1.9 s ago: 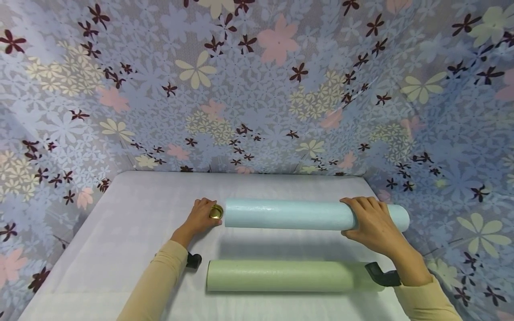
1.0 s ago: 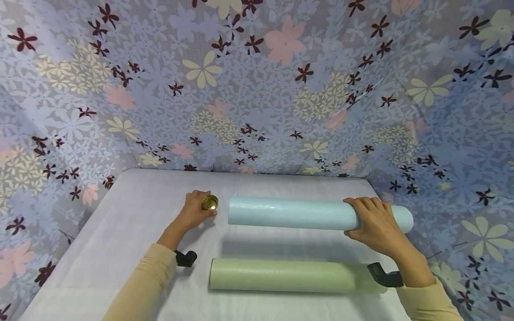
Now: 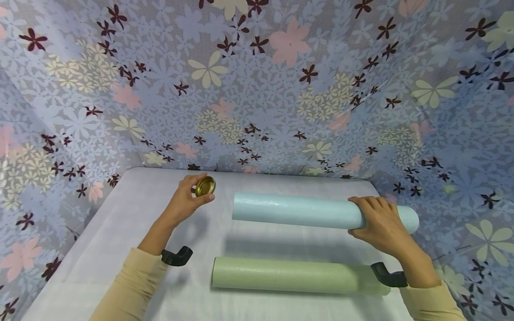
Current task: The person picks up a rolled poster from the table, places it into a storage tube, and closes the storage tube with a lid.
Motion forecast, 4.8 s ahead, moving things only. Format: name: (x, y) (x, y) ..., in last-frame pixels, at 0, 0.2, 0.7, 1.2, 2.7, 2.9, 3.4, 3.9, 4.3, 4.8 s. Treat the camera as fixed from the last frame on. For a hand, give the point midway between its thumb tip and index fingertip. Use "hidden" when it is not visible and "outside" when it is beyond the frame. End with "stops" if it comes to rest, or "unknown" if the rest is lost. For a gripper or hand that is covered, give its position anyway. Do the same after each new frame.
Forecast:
round gold lid: (205, 186) (205, 186) (206, 185) (211, 187) (230, 201) (231, 201) (232, 202) (234, 204) stops
left hand: (218, 184) (218, 183) (217, 183) (221, 186) (238, 201) (240, 201) (241, 202) (244, 207) stops

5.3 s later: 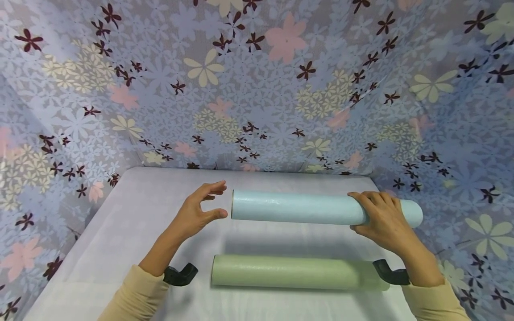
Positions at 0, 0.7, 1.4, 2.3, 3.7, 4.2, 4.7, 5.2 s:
light blue storage tube: (327, 210) (320, 210) (313, 212) (306, 222) (300, 232) stops
left hand: (234, 197) (249, 201) (251, 211) (251, 218) (248, 228) (248, 229) (247, 227) (244, 219)
right hand: (356, 210) (349, 210) (340, 212) (329, 221) (322, 233) (322, 235) (321, 230) (319, 219)

